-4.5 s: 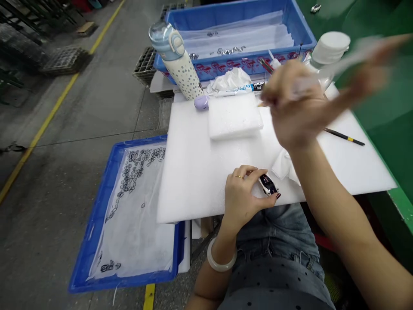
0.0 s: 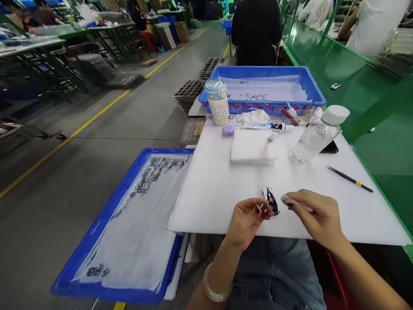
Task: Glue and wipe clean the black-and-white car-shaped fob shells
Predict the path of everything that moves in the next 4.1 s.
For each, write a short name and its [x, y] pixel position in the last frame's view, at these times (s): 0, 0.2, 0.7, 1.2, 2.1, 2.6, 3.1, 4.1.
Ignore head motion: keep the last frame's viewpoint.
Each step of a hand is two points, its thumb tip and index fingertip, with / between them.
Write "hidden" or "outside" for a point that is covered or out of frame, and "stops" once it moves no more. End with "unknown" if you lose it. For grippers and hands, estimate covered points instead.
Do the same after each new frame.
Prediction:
white wiping tissue: [290, 201] [269, 203] [279, 209] [341, 204] [289, 201] [295, 200] [284, 203] [302, 187]
left hand: [265, 207]/[267, 203] [264, 208]/[264, 204] [267, 208]/[265, 205] [265, 207]/[266, 203] [267, 205]/[270, 193] [272, 216]/[279, 190] [268, 208]/[270, 198] [268, 208]/[272, 198]
right hand: [290, 201]/[285, 201] [274, 212]/[268, 209] [283, 215]/[277, 212] [351, 189]/[340, 197] [279, 202]/[279, 203] [288, 202]/[285, 204] [281, 212]/[275, 204] [282, 212]/[278, 206]

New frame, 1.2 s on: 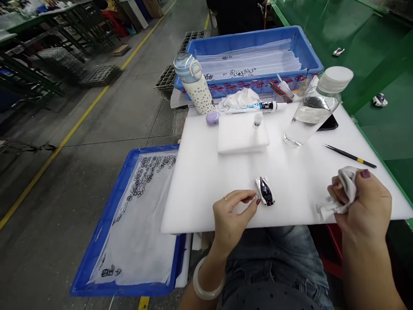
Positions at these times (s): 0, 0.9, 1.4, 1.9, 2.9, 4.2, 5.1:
black-and-white car-shaped shell: [379, 101] [379, 101] [379, 101] [379, 101] [379, 101] [403, 124] [259, 204]
glue syringe: [257, 121] [257, 121] [257, 121] [257, 121] [257, 121] [257, 121] [268, 112]
white wiping tissue: [341, 191] [282, 192] [288, 191] [275, 196] [295, 177] stops
left hand: [257, 200]/[258, 195] [260, 196]/[263, 183] [267, 206]/[272, 180] [262, 199]/[263, 188] [263, 199]/[265, 188] [258, 191]/[262, 186] [264, 209]/[263, 188]
right hand: [352, 171]/[340, 181] [274, 191]/[274, 192] [282, 191]/[279, 193] [276, 203]/[269, 195] [277, 202]/[272, 196] [390, 121]/[402, 113] [252, 125]/[252, 131]

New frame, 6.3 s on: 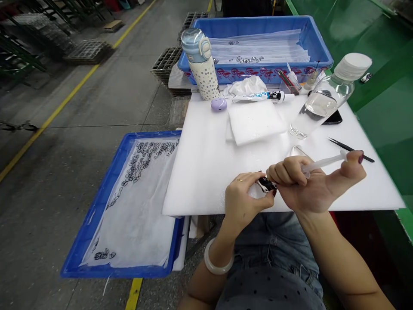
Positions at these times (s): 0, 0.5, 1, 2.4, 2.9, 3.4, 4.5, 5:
glue syringe: [311, 167] [315, 168] hidden [257, 103] stops
white wiping tissue: [298, 152] [298, 152] [298, 152] [298, 152] [321, 160] [349, 169] [301, 192] [276, 196]
tiny dark trim piece: hidden hidden hidden hidden hidden [101, 169] [261, 191] [266, 194]
left hand: [268, 191]/[268, 176] [268, 190]/[268, 177] [269, 193]/[268, 178] [133, 202]/[139, 199] [133, 173]/[128, 174] [107, 169]/[101, 162] [266, 193]/[267, 189] [266, 194]/[264, 191]

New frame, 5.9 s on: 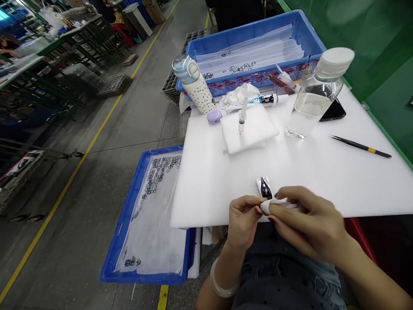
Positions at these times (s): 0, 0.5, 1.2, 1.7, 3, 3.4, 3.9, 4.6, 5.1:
black-and-white car-shaped shell: [265, 189] [265, 189] [265, 189] [266, 191] [266, 194] [268, 198] [268, 199] [267, 196] [277, 192]
white wiping tissue: [272, 207] [301, 187] [286, 193] [286, 193] [288, 195] [291, 194] [276, 214] [324, 174] [324, 174]
tiny dark trim piece: [260, 208] [267, 211] hidden hidden hidden hidden hidden hidden hidden
left hand: [264, 208]/[261, 201] [272, 216]/[268, 208] [270, 198]/[268, 191] [263, 197]/[264, 186] [263, 195]/[266, 179] [268, 201]/[266, 189] [264, 199]/[267, 188] [262, 198]/[267, 189] [254, 195]/[259, 183]
right hand: [280, 214]/[272, 210] [300, 190]/[296, 190] [275, 190]/[274, 191] [274, 190]/[275, 191] [276, 193]/[277, 194] [289, 198]/[286, 194] [282, 215]/[274, 211] [274, 200]/[275, 196] [283, 196]/[278, 173]

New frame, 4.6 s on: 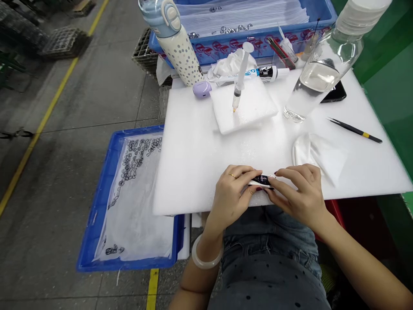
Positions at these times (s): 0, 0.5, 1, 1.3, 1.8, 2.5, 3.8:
black-and-white car-shaped shell: [261, 181] [273, 176] outside outside outside hidden hidden
black-and-white car-shaped shell: hidden outside outside outside [251, 183] [264, 192] [262, 182]
glue syringe: [241, 79] [241, 79] [241, 79] [241, 79] [241, 79] [254, 88] [311, 166]
left hand: [257, 183]/[263, 173] [249, 179]/[254, 167] [252, 180]/[255, 172] [252, 181]/[256, 173] [250, 195]/[249, 165] [264, 200]/[268, 176] [264, 189]/[263, 176]
right hand: [269, 184]/[271, 180] [280, 180]/[278, 155] outside outside [255, 169]/[245, 166] [241, 96]/[240, 104] [408, 144]/[304, 187]

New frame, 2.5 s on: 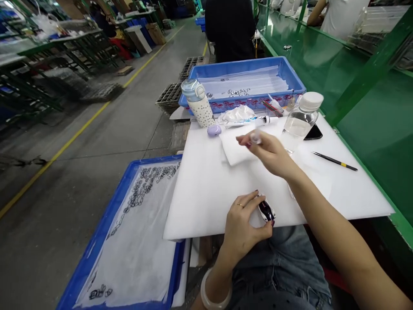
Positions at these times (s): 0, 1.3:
black-and-white car-shaped shell: [265, 211] [262, 202]
glue syringe: [254, 139] [289, 185]
left hand: [266, 220]/[267, 198] [265, 210]/[263, 198]
right hand: [246, 142]/[245, 145] [329, 172]/[292, 202]

